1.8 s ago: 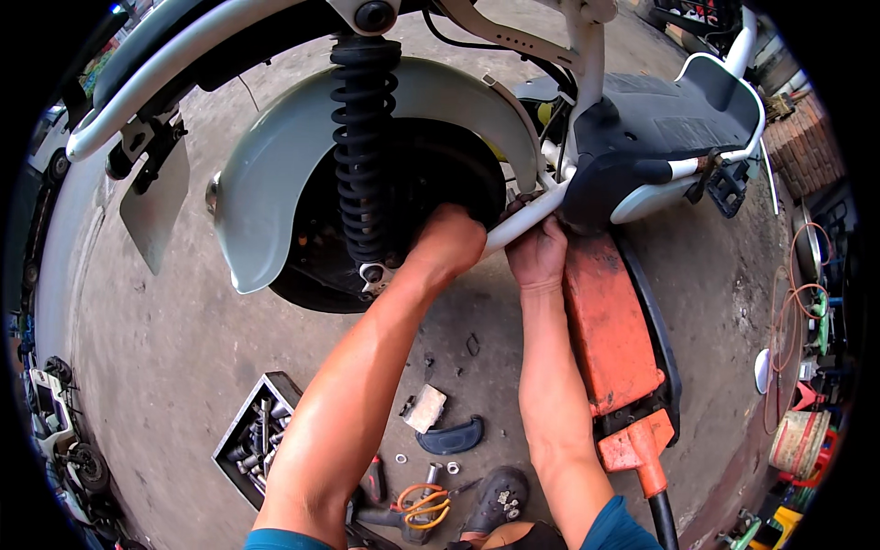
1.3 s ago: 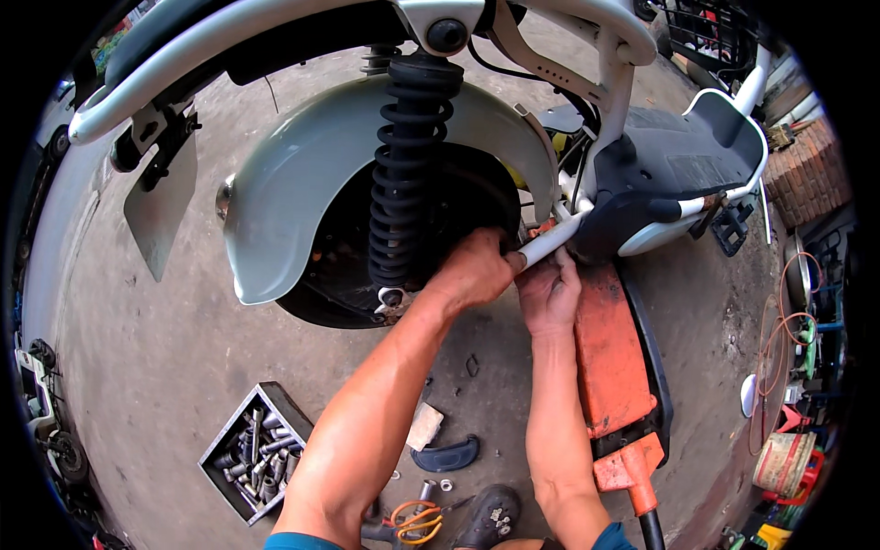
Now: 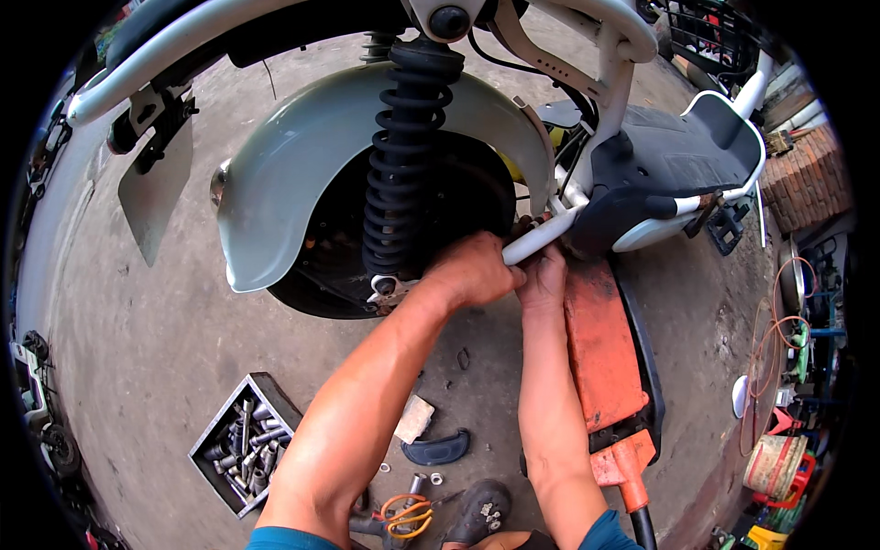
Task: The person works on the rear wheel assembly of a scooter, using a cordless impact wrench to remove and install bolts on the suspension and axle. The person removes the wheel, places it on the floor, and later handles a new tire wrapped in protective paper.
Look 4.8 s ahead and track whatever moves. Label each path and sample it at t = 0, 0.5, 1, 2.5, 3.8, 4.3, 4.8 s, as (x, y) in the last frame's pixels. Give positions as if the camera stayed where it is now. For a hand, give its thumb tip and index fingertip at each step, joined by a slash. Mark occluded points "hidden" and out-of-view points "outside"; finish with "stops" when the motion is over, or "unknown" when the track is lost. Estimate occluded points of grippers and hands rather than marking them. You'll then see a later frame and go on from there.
left hand: (524, 277)/(502, 268) (455, 292)/(466, 274) (457, 289)/(461, 268) (569, 130)/(564, 123) (544, 199)/(544, 181) (533, 243)/(521, 234) (555, 224)/(549, 198)
right hand: (543, 230)/(538, 216) (547, 237)/(537, 229) (476, 268)/(468, 263) (482, 237)/(504, 232) (533, 250)/(526, 228) (518, 259)/(513, 244) (512, 287)/(513, 281)

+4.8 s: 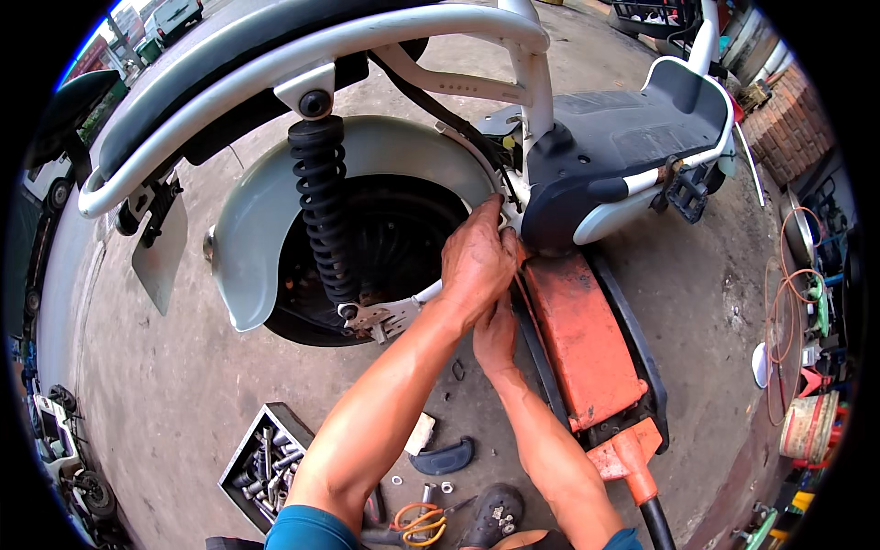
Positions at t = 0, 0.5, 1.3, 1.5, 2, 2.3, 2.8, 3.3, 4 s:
cordless impact wrench: (385, 536) (385, 536) (385, 536) (385, 536) (385, 536) (379, 537) (395, 531) (362, 545) (354, 548)
red and black screwdriver: (374, 502) (374, 502) (374, 502) (374, 502) (374, 502) (374, 502) (374, 502) (374, 486) (399, 443)
silver deep socket: (428, 494) (428, 494) (428, 494) (428, 494) (428, 494) (428, 494) (432, 489) (396, 501) (365, 501)
thin brake cable: hidden (445, 315) (453, 349) (449, 346) (462, 323) stops
left hand: (505, 228)/(498, 204) (310, 318)/(257, 295) (381, 280)/(343, 256) (378, 282)/(342, 259) (306, 492)/(310, 474) outside/(391, 535) (395, 540)/(404, 515) outside/(372, 533) outside/(346, 535)
right hand: (488, 294)/(491, 288) (475, 282)/(475, 281) (514, 270)/(498, 297) (510, 268)/(494, 291) (463, 409)/(469, 395) (445, 461)/(448, 452) (452, 475)/(450, 465) (400, 468)/(391, 464) (431, 455)/(434, 444)

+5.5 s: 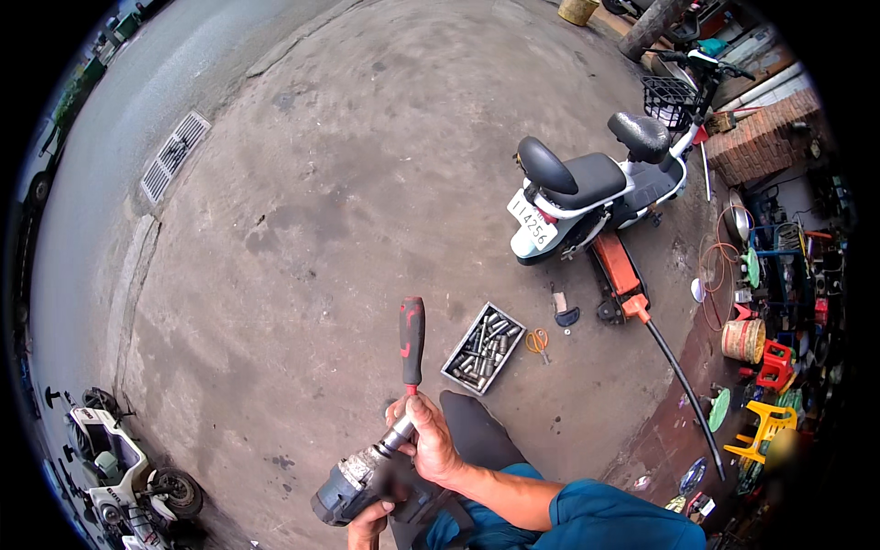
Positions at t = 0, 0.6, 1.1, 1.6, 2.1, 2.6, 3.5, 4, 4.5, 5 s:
cordless impact wrench: (374, 489) (295, 200) (398, 46) (500, 81) (499, 133) (492, 156) (488, 155) (487, 152) (492, 159) (487, 167)
red and black screwdriver: (411, 368) (442, 237) (455, 153) (476, 172) (479, 202) (480, 214) (481, 204) (494, 195) stops
silver deep socket: (403, 428) (352, 139) (456, 42) (540, 98) (523, 151) (515, 175) (514, 174) (515, 174) (516, 184) (506, 200)
left hand: (389, 503)/(388, 466) (282, 204)/(303, 193) (395, 45)/(408, 59) (499, 84)/(502, 93) (499, 136)/(499, 144) (497, 158)/(493, 165) (479, 159)/(479, 158) (477, 160)/(481, 159) (487, 160)/(487, 171) (476, 163)/(476, 171)
right hand: (421, 399)/(401, 413) (444, 257)/(439, 270) (445, 155)/(433, 159) (467, 175)/(460, 178) (476, 210)/(477, 212) (482, 222)/(484, 222) (484, 210)/(490, 209) (513, 174)/(508, 175) (517, 182)/(511, 183) (501, 186)/(484, 184)

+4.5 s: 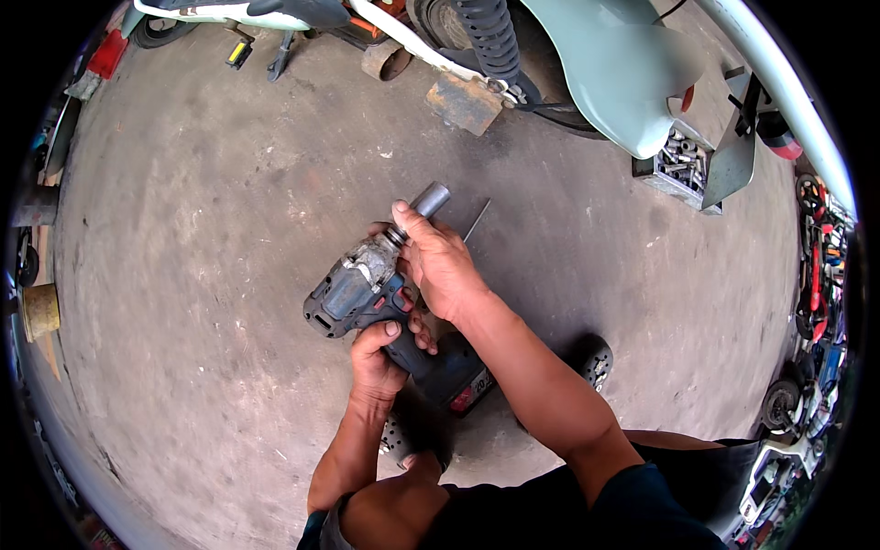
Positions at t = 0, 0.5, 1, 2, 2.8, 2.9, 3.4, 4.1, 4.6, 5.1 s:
cordless impact wrench: (388, 319) (442, 326) (424, 306) (417, 321) (434, 298) (436, 295) (446, 281) (346, 318) (343, 315) (392, 374)
silver deep socket: (428, 203) (498, 212) (450, 216) (398, 221) (425, 208) (428, 206) (443, 199) (340, 225) (349, 223) (476, 233)
long black socket: hidden hidden hidden hidden hidden hidden (573, 162) (543, 251) (423, 234) (497, 220)
left hand: (390, 327)/(405, 302) (421, 350)/(430, 333) (433, 293)/(440, 289) (410, 305)/(390, 288) (591, 95)/(600, 87) (594, 94)/(599, 88) (566, 175)/(555, 172) (366, 302)/(333, 284) (355, 298)/(352, 294) (423, 380)/(419, 358)
right hand: (409, 205)/(399, 221) (445, 245)/(427, 285) (629, 284)/(635, 265) (638, 234)/(645, 224) (653, 228)/(665, 222) (653, 229)/(665, 223) (658, 227)/(671, 221) (527, 270)/(537, 278) (401, 224)/(402, 238) (480, 209)/(479, 231)

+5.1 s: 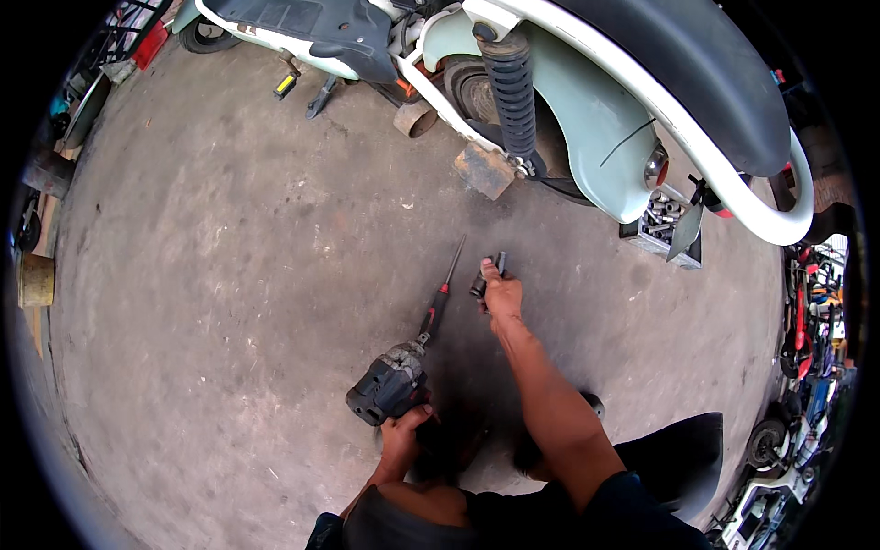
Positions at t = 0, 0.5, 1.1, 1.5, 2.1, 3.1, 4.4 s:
cordless impact wrench: (399, 399) (427, 382) (451, 367) (451, 309) (449, 279) (448, 273) (438, 342)
long black socket: (498, 272) (495, 297) (496, 279) (480, 209) (481, 185) (481, 184) (469, 268)
left hand: (425, 407)/(422, 388) (451, 398)/(451, 379) (481, 377)/(478, 360) (468, 310)/(477, 297) (462, 277)/(475, 260) (467, 274)/(474, 261) (458, 352)/(461, 344)
right hand: (484, 261)/(481, 281) (499, 263)/(490, 283) (493, 246)/(489, 272) (468, 198)/(463, 205) (472, 184)/(466, 196) (486, 183)/(463, 198) (477, 255)/(462, 263)

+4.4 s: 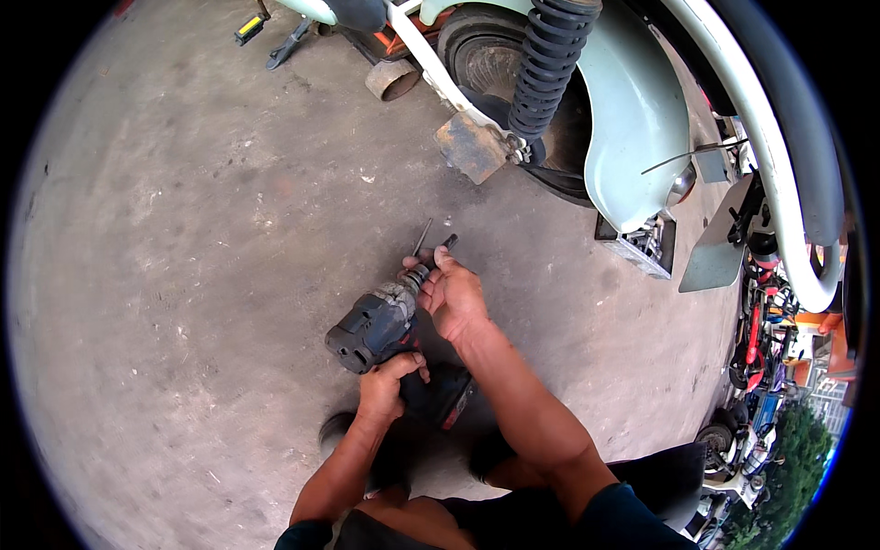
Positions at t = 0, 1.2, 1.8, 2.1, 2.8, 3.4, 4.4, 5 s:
cordless impact wrench: (393, 346) (427, 281) (426, 283) (415, 291) (384, 378) (351, 388) (340, 396) (338, 371)
long black socket: (433, 260) (476, 177) (475, 178) (470, 188) (432, 278) (440, 322) (402, 318) (389, 266)
left hand: (416, 358)/(418, 346) (445, 284)/(454, 261) (444, 288)/(451, 269) (432, 300)/(445, 274) (407, 395)/(409, 381) (374, 401)/(379, 386) (363, 418)/(369, 391) (369, 389)/(367, 361)
right hand: (443, 244)/(425, 252) (475, 165)/(468, 189) (502, 164)/(492, 179) (474, 166)/(474, 180) (441, 259)/(427, 266) (436, 290)/(423, 305) (413, 299)/(400, 303) (394, 240)/(382, 252)

